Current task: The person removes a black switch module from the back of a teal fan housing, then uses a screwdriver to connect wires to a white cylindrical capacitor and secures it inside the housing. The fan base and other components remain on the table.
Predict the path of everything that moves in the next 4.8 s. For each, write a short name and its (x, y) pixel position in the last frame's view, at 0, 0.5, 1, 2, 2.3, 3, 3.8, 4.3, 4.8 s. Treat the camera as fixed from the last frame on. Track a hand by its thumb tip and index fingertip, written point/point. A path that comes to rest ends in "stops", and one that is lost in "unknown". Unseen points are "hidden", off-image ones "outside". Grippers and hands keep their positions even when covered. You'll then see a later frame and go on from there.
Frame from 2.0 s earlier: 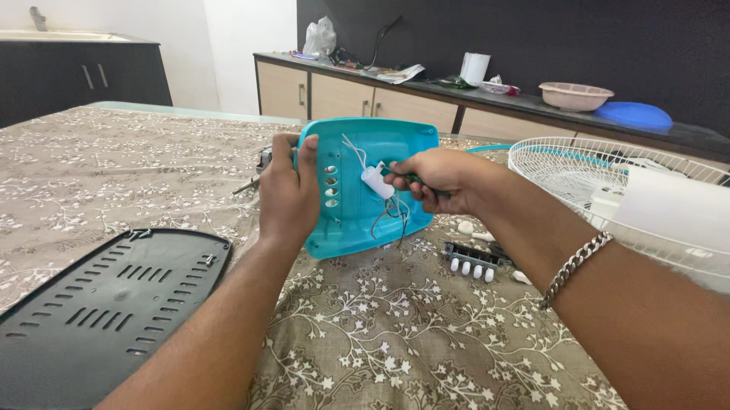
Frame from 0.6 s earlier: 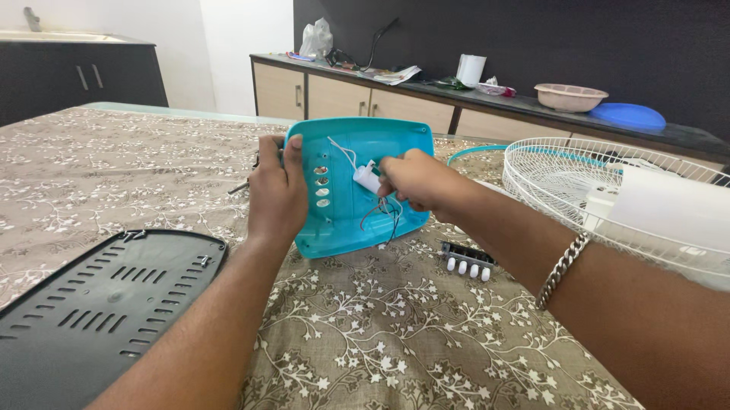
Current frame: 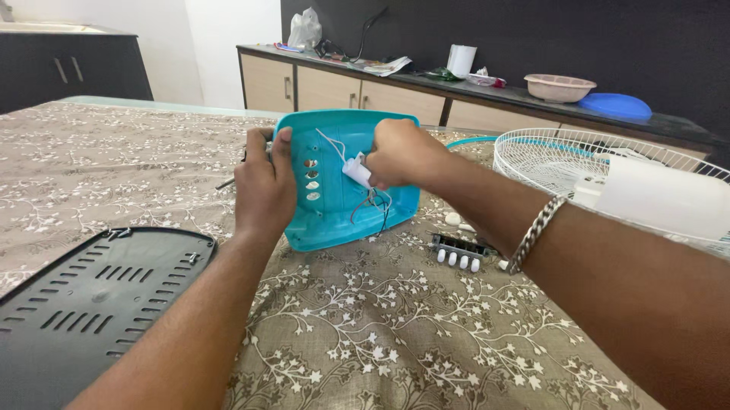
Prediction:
teal fan housing: (347, 179) (347, 179) (325, 177) stops
green-handled screwdriver: hidden (400, 177) (403, 189) (402, 283) stops
bunch of thin wires: (374, 205) (374, 205) (374, 205) (372, 186) (367, 178) (378, 164) (367, 163) (366, 160) (372, 161)
left hand: (284, 129)/(278, 141) (280, 129)/(275, 140) (242, 122)/(244, 134) (350, 198)/(353, 187) (340, 172)/(343, 166) (347, 195)/(320, 167) (347, 201)/(323, 171) (356, 201)/(314, 154) (349, 195)/(324, 159)
right hand: (372, 164)/(382, 164) (367, 158)/(365, 173) (396, 197)/(384, 192) (361, 202)/(362, 161) (359, 186)/(355, 182) (371, 168)/(375, 162) (368, 169)/(362, 161) (367, 165)/(354, 158) (364, 163)/(360, 157)

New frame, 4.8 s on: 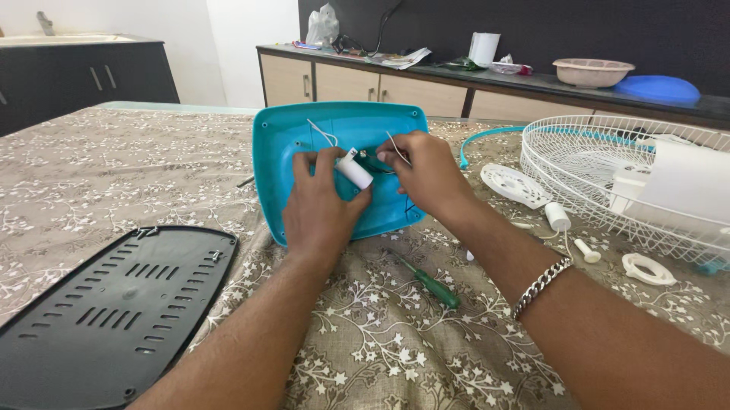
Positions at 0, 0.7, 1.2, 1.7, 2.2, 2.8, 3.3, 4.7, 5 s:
bunch of thin wires: (394, 155) (378, 154) (375, 159) (389, 169) (388, 190) (379, 167) (381, 174) (366, 183) (365, 179)
left hand: (368, 191)/(342, 155) (358, 191)/(330, 156) (345, 184)/(330, 162) (348, 177)/(324, 156) (348, 179)/(320, 157) (335, 173)/(311, 167) (347, 174)/(320, 156) (352, 175)/(316, 157) (354, 178)/(323, 155)
right hand: (383, 157)/(379, 151) (370, 162)/(369, 159) (367, 165)/(368, 161) (396, 168)/(396, 169) (401, 164)/(390, 170) (379, 136)/(372, 132) (384, 142)/(376, 136) (360, 170)/(358, 170) (369, 158)/(361, 160)

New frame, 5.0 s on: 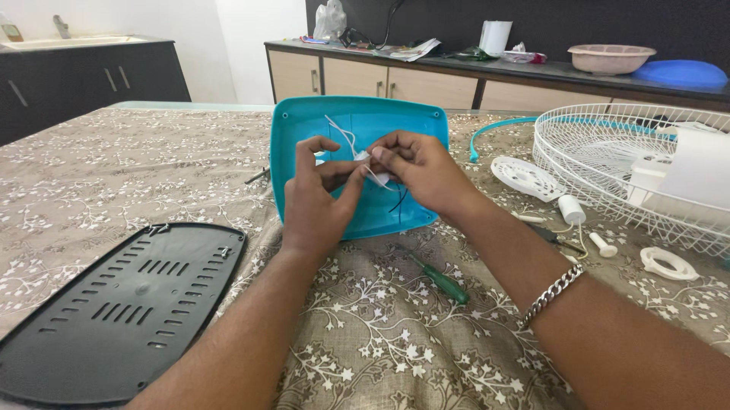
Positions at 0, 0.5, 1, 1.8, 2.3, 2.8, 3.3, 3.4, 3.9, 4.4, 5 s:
left hand: (363, 173)/(332, 150) (360, 169)/(327, 145) (359, 168)/(317, 145) (341, 185)/(308, 147) (335, 192)/(330, 165) (357, 204)/(349, 187) (356, 166)/(344, 170) (361, 162)/(350, 165) (361, 161)/(364, 158) (367, 168)/(365, 158) (364, 172)/(368, 166)
right hand: (378, 153)/(370, 155) (375, 164)/(368, 160) (375, 161)/(372, 150) (400, 142)/(400, 142) (408, 131)/(403, 131) (391, 141)/(390, 138) (378, 154)/(380, 148) (377, 153)/(375, 152) (381, 154)/(383, 142) (382, 164)/(381, 149) (383, 164)/(375, 160)

